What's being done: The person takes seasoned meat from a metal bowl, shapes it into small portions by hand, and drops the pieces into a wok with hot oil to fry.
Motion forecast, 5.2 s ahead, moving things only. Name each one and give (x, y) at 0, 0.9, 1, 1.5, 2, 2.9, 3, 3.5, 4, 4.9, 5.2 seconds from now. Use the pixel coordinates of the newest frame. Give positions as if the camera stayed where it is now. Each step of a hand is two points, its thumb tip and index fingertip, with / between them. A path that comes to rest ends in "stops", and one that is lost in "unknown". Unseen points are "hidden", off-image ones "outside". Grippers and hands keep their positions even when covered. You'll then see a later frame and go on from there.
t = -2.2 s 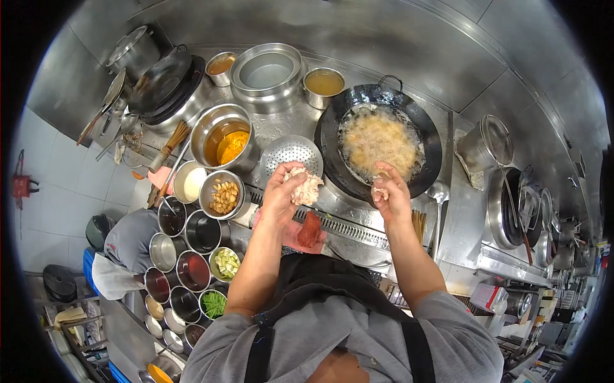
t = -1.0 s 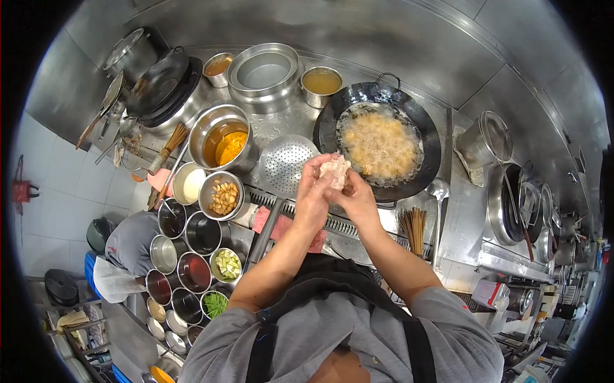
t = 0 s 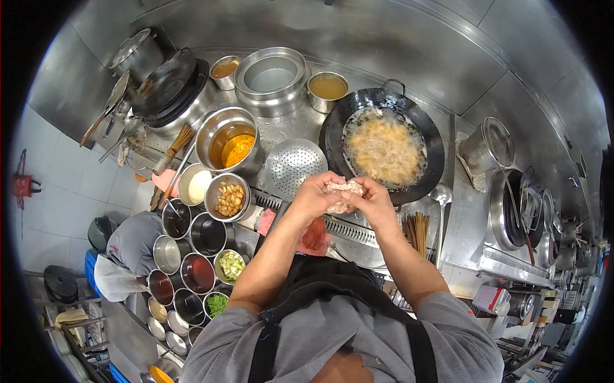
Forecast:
handful of seasoned raw meat: (342, 194) (342, 198) (348, 199) (360, 197) (341, 194) (334, 200) (346, 192) (380, 195) (358, 192) (365, 194) (362, 196)
left hand: (344, 193)/(344, 185) (348, 192)/(348, 180) (355, 196)/(358, 179) (359, 200)/(368, 192) (346, 191)/(347, 177) (335, 194)/(333, 185) (345, 192)/(343, 180) (376, 198)/(371, 166) (360, 195)/(361, 187) stops
right hand: (347, 194)/(347, 186) (375, 180)/(373, 177) (373, 181)/(371, 181) (370, 180)/(371, 184) (381, 182)/(388, 186) (441, 142)/(440, 131) (405, 174)/(405, 165) (384, 208)/(388, 181) (361, 211)/(369, 182) (373, 197)/(372, 186) (372, 196)/(368, 193)

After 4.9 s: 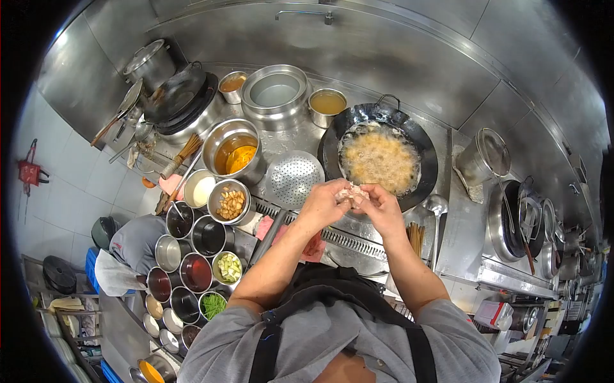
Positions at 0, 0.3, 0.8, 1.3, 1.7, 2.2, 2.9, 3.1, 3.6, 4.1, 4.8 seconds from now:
handful of seasoned raw meat: (351, 195) (349, 197) (348, 187) (317, 185) (305, 201) (292, 200) (336, 180) (331, 190) (328, 187) (333, 183) (336, 187)
left hand: (350, 200)/(350, 187) (349, 198)/(352, 188) (349, 190)/(348, 180) (325, 189)/(322, 180) (311, 204)/(309, 191) (292, 196)/(294, 187) (322, 179)/(322, 161) (334, 197)/(335, 177) (329, 189)/(328, 182) (330, 186)/(330, 172) (331, 186)/(334, 179)
right hand: (358, 198)/(358, 188) (358, 197)/(355, 195) (353, 196)/(354, 189) (380, 191)/(379, 192) (377, 169)/(381, 172) (366, 136)/(365, 127) (337, 195)/(342, 179) (338, 199)/(339, 180) (329, 200)/(334, 178) (346, 188)/(344, 180) (348, 192)/(347, 185)

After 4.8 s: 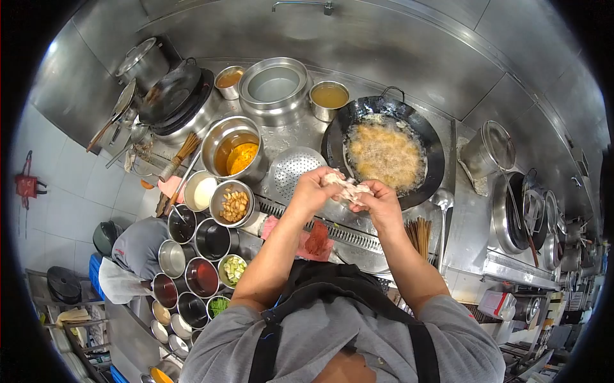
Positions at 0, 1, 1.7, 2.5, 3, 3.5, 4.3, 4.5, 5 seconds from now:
handful of seasoned raw meat: (346, 189) (322, 194) (349, 194) (331, 180) (340, 201) (298, 208) (332, 301) (315, 347) outside
left hand: (342, 188)/(344, 181) (321, 198)/(319, 181) (348, 195)/(349, 187) (327, 176)/(329, 168) (347, 198)/(349, 189) (293, 194)/(295, 195) (321, 294)/(322, 292) (306, 344)/(304, 338) outside
right hand: (359, 194)/(357, 186) (407, 183)/(408, 179) (348, 204)/(355, 182) (379, 188)/(379, 186) (367, 184)/(367, 177) (402, 133)/(405, 134) (370, 246)/(363, 240) (338, 304)/(332, 300) outside

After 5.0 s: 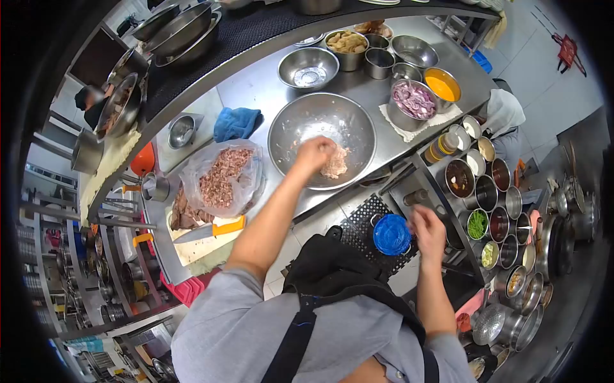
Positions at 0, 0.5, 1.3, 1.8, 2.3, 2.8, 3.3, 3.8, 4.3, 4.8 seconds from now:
handful of seasoned raw meat: (412, 240) (343, 158) (342, 161) (329, 136) (352, 135) (323, 134) (425, 182) (493, 331) (482, 371) (495, 357)
clump of seasoned raw meat: (335, 163) (335, 167) (342, 163) (330, 138) (309, 129) (316, 144) (323, 158) (323, 158) hidden hidden
left hand: (333, 149)/(332, 146) (344, 165)/(346, 156) (345, 153)/(350, 151) (325, 123)/(332, 124) (307, 120)/(309, 115) (314, 119)/(329, 119) (423, 193)/(435, 177) (488, 329)/(493, 328) (482, 372)/(485, 371) (497, 358)/(499, 357)
right hand: (417, 215)/(415, 209) (353, 147)/(354, 148) (367, 147)/(367, 148) (328, 149)/(337, 120) (345, 136)/(347, 129) (326, 141)/(326, 117) (432, 197)/(446, 179) (489, 338)/(496, 331) (480, 378)/(480, 377) (475, 382)/(473, 382)

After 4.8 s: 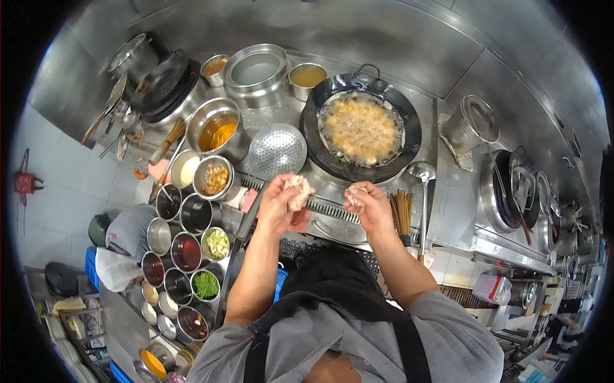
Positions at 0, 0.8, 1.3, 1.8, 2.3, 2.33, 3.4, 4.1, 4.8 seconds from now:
handful of seasoned raw meat: (298, 191) (308, 183) (346, 162) (337, 166) (338, 167) (336, 165) (311, 163) (345, 152) (340, 161)
left hand: (298, 186)/(295, 178) (304, 177)/(305, 170) (349, 172)/(349, 153) (337, 167)/(340, 154) (338, 168)/(341, 155) (335, 165)/(337, 152) (308, 154)/(308, 149) (342, 159)/(342, 144) (337, 156)/(336, 147)
right hand: (353, 187)/(354, 189) (401, 92)/(400, 80) (353, 160)/(344, 161) (351, 159)/(344, 156) (359, 163)/(356, 160) (363, 162)/(360, 158) (373, 93)/(370, 89) (350, 161)/(351, 133) (350, 167)/(349, 159)

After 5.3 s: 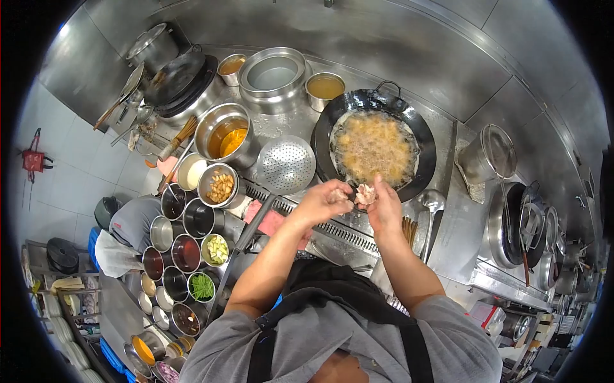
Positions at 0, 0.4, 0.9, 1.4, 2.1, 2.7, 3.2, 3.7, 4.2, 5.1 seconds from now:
handful of seasoned raw meat: (338, 196) (338, 195) (311, 195) (340, 186) (332, 198) (318, 188) (300, 215) (257, 299) outside outside
left hand: (349, 204)/(350, 191) (349, 204)/(340, 195) (315, 197)/(313, 185) (336, 189)/(333, 174) (332, 196)/(332, 190) (311, 181)/(314, 175) (294, 211)/(295, 206) (238, 295)/(249, 290) outside outside
right hand: (376, 177)/(370, 183) (353, 196)/(351, 193) (394, 121)/(392, 115) (345, 196)/(346, 180) (339, 206)/(342, 193) (373, 177)/(374, 177) (366, 135)/(367, 130) (339, 211)/(335, 202) outside outside

